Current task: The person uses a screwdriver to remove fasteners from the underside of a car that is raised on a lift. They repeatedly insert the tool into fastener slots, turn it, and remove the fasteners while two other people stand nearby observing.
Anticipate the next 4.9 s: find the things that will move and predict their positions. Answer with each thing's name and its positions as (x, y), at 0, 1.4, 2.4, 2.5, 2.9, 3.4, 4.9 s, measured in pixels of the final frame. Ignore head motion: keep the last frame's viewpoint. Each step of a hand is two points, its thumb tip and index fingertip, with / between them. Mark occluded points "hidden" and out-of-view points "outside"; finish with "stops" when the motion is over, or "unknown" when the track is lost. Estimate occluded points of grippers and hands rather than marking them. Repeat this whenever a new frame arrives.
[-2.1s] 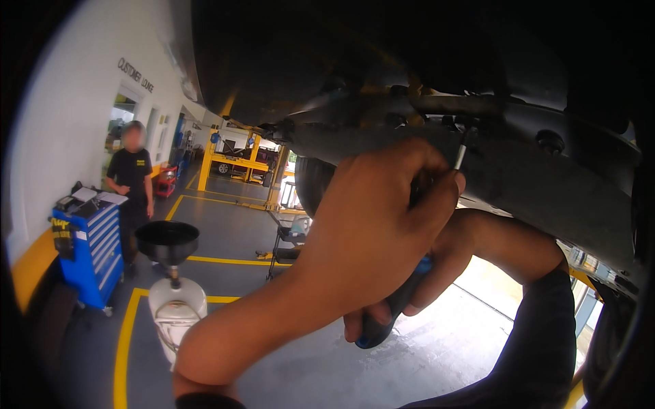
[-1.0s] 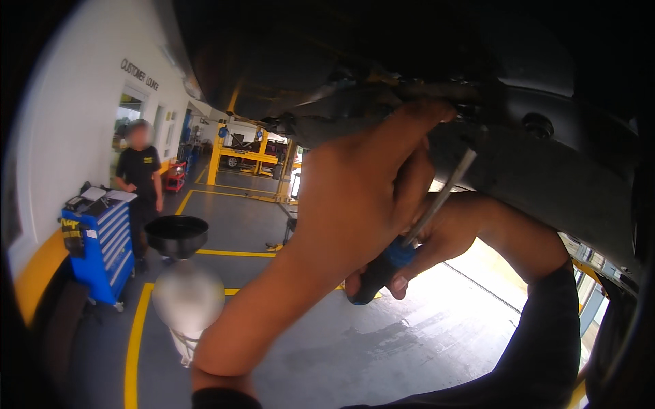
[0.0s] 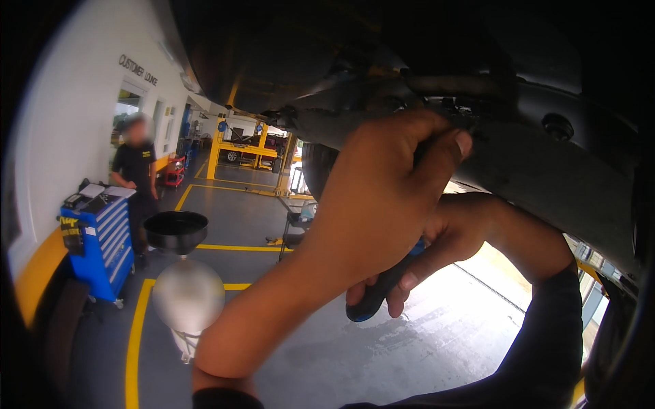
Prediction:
screwdriver with blue and black handle: (412, 251) (406, 246) (411, 298) (417, 307) (400, 349) (332, 384) (469, 272)
gray plastic underbody splash shield: (517, 174) (517, 174) (517, 174) (517, 174) (517, 174) hidden (560, 180)
left hand: (460, 140)/(451, 148) (405, 155)/(398, 136) (444, 174)/(449, 133) (460, 179)/(472, 124) (325, 262)/(332, 257) (288, 389)/(294, 392) (552, 265)/(551, 261)
right hand: (407, 292)/(362, 285) (374, 304)/(398, 279) (382, 335)/(407, 318) (386, 341)/(411, 325) (388, 368)/(394, 359) (339, 390)/(335, 381) (467, 267)/(462, 261)

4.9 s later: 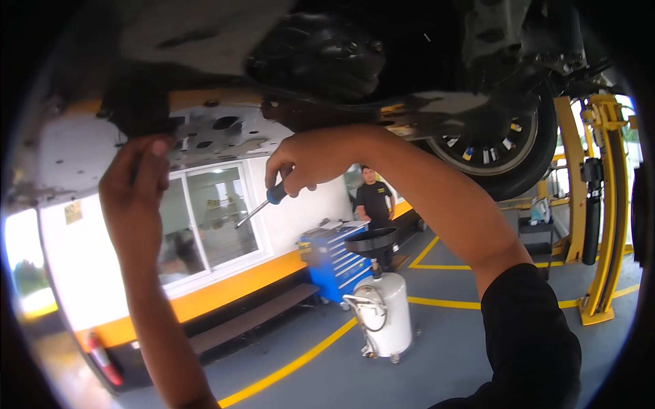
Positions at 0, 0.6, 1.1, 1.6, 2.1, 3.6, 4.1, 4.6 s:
screwdriver with blue and black handle: (272, 196) (261, 252) (241, 196) (217, 203) (173, 209) (174, 203) (184, 201) (180, 202)
gray plastic underbody splash shield: (184, 128) (136, 191) (88, 145) (93, 89) stops
left hand: (161, 142)/(170, 142) (146, 198)/(153, 212) (139, 122)/(135, 116) (109, 107)/(129, 75) (150, 198)/(144, 196) (181, 175)/(172, 182) (184, 177)/(180, 182) (179, 184)/(175, 190)
right hand: (293, 193)/(278, 187) (275, 256)/(264, 244) (273, 203)/(259, 194) (215, 223)/(211, 211) (173, 226)/(178, 210) (184, 210)/(170, 205) (196, 208)/(181, 207) (181, 210)/(183, 201)

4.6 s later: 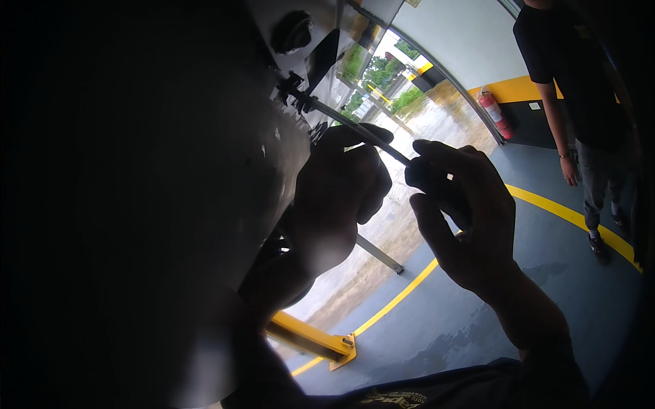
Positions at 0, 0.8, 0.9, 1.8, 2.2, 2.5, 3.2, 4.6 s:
screwdriver with blue and black handle: (413, 168) (431, 147) (426, 154) hidden hidden (430, 134) (442, 149) (451, 147)
small black plastic fastener: (290, 87) hidden hidden hidden hidden hidden (311, 71) (317, 67)
left hand: (372, 150)/(388, 143) (413, 201)/(415, 203) (413, 207)/(413, 208) (412, 227)/(418, 225) (394, 222)/(409, 219) (416, 175)/(424, 167) (321, 89)/(369, 88) (351, 82)/(370, 101)
right hand: (416, 194)/(418, 165) (439, 180)/(428, 149) (435, 187)/(426, 157) (447, 188)/(440, 163) (461, 182)/(457, 158) (447, 173)/(439, 150) (450, 173)/(453, 148) (476, 197)/(458, 162)

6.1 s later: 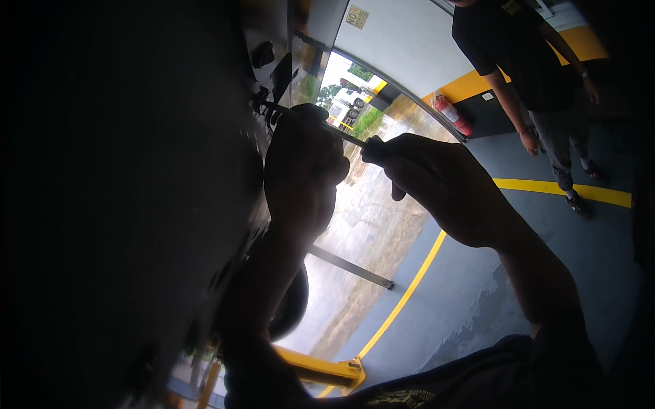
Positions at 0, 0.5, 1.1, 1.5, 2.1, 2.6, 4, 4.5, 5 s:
screwdriver with blue and black handle: (369, 149) (370, 154) (352, 172) (355, 168) (446, 196) outside hidden hidden hidden
left hand: (321, 130)/(332, 122) (316, 137)/(324, 113) (295, 155)/(308, 128) (301, 163)/(306, 135) (395, 219)/(415, 223) outside unknown
right hand: (391, 184)/(379, 156) (384, 178)/(384, 154) (362, 187)/(369, 173) (360, 184)/(363, 151) (446, 225)/(448, 212) outside unknown

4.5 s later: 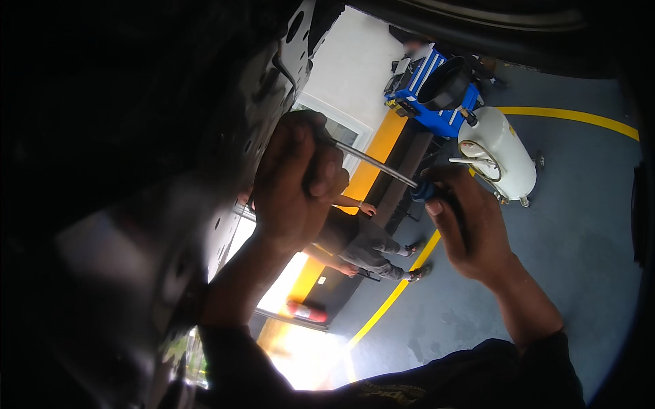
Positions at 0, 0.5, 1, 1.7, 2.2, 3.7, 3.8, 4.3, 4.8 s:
screwdriver with blue and black handle: (421, 189) (421, 184) (406, 171) (384, 168) (387, 159) (455, 166) (445, 203) (297, 277) (243, 285)
left hand: (293, 127)/(320, 123) (288, 119)/(316, 104) (258, 103)/(302, 65) (302, 112)/(333, 102) unknown
right hand: (431, 202)/(434, 179) (432, 196)/(436, 180) (416, 190)/(423, 167) (422, 179)/(418, 175) (437, 178)/(414, 179) (457, 193)/(458, 176) (455, 224)/(455, 215) (315, 289)/(310, 282) (261, 296)/(246, 281)

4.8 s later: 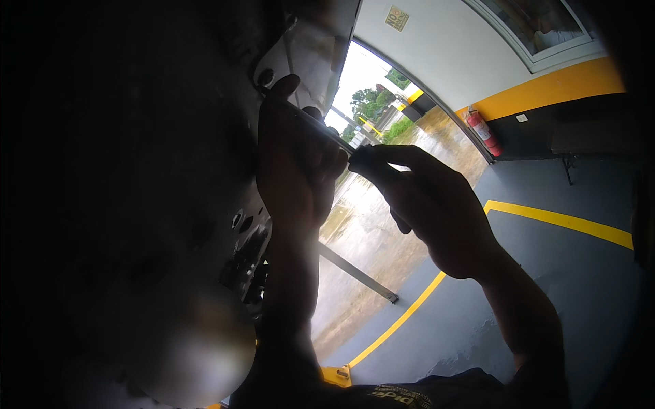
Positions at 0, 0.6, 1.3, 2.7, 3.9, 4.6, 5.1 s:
screwdriver with blue and black handle: (357, 156) (386, 110) (403, 94) (399, 98) (400, 94) (400, 87) (406, 79)
small black plastic fastener: hidden (262, 21) (270, 10) stops
left hand: (276, 112)/(304, 74) (287, 53)/(313, 16) (278, 33)/(291, 19) (287, 46)/(311, 24) (300, 21)/(322, 55) (296, 29)/(328, 22) (287, 28)/(327, 21)
right hand: (395, 198)/(362, 159) (416, 155)/(388, 111) (433, 143)/(428, 89) (436, 126)/(412, 81) (445, 167)/(460, 110) (457, 171)/(464, 124) (457, 157)/(466, 94)

